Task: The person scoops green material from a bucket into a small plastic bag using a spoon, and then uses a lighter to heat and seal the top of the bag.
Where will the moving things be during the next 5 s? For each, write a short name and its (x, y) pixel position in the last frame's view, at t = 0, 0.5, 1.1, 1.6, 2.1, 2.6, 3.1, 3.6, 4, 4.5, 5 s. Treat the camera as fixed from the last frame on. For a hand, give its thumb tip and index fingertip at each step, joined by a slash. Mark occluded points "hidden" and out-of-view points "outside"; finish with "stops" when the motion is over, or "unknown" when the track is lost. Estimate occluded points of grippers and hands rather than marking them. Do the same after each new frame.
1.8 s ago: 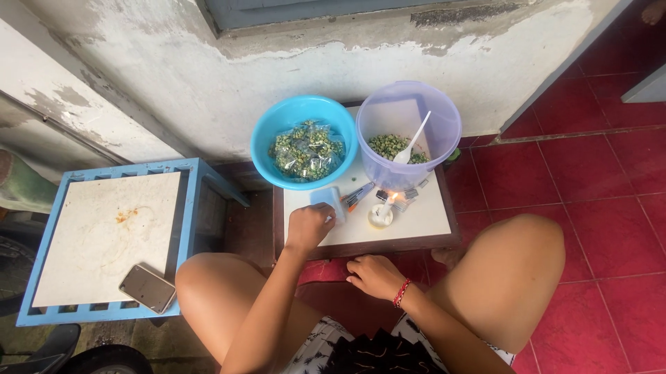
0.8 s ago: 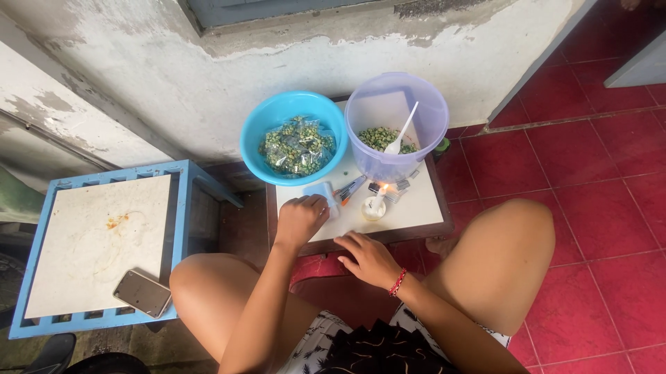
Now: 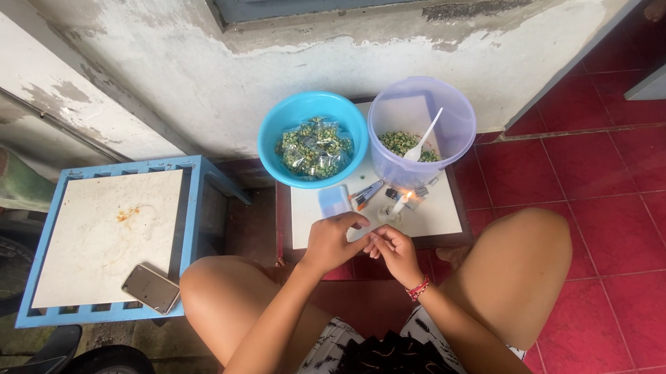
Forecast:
small clear plastic bag: (360, 231) (371, 231) (370, 236) (373, 240) (375, 238) (378, 234) (374, 235) (378, 250) (375, 252) (372, 248) (371, 236)
left hand: (369, 235)/(367, 226) (361, 230)/(360, 231) (359, 238)/(357, 240) (363, 244)/(360, 244) (370, 237)/(371, 236) (371, 235)/(368, 229) (369, 234)/(367, 229) (387, 265)/(384, 235) (383, 267)/(385, 232) (380, 244)/(371, 232) (361, 225)/(357, 213)
right hand: (373, 236)/(369, 240) (379, 238)/(387, 217) (382, 238)/(379, 232) (382, 238)/(380, 236) (386, 238)/(385, 233) (392, 236)/(387, 233) (387, 240)/(377, 235) (385, 239)/(370, 236) (366, 253)/(370, 253) (369, 249)/(370, 234) (374, 245)/(377, 226)

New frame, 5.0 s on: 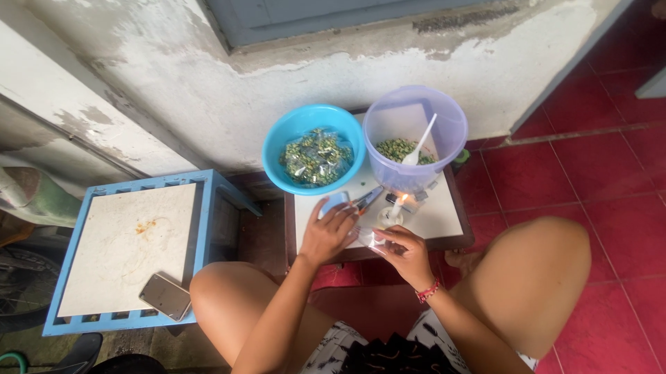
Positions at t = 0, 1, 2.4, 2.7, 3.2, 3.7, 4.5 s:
small clear plastic bag: (369, 239) (372, 243) (337, 208) (342, 202) (347, 191) stops
white plastic spoon: (420, 143) (420, 143) (411, 149) (422, 163) (404, 151) (416, 156) (407, 166)
left hand: (359, 228)/(355, 217) (365, 233)/(365, 219) (344, 194)/(337, 186) (356, 188)/(348, 178) (362, 179)/(356, 168) stops
right hand: (372, 248)/(375, 229) (371, 245)/(368, 231) (413, 137)/(404, 132) (430, 151)/(431, 154) (424, 148)/(428, 152) (425, 146)/(431, 150) (416, 161)/(417, 174)

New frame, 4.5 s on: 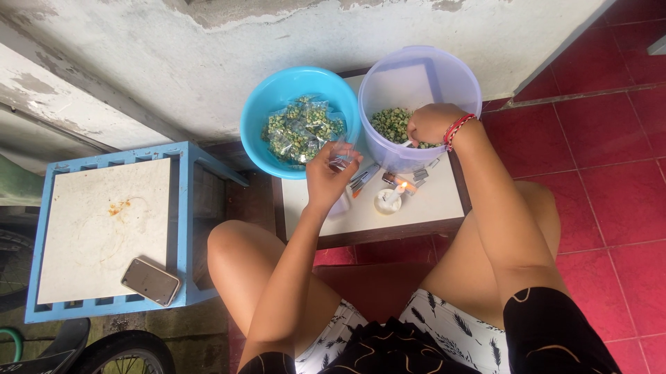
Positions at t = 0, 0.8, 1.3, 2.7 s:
white plastic spoon: (408, 142) (408, 117) (410, 101) (396, 122)
right hand: (418, 136)/(418, 151) (424, 110)/(426, 115) (429, 96)/(432, 104) (417, 115)/(422, 123)

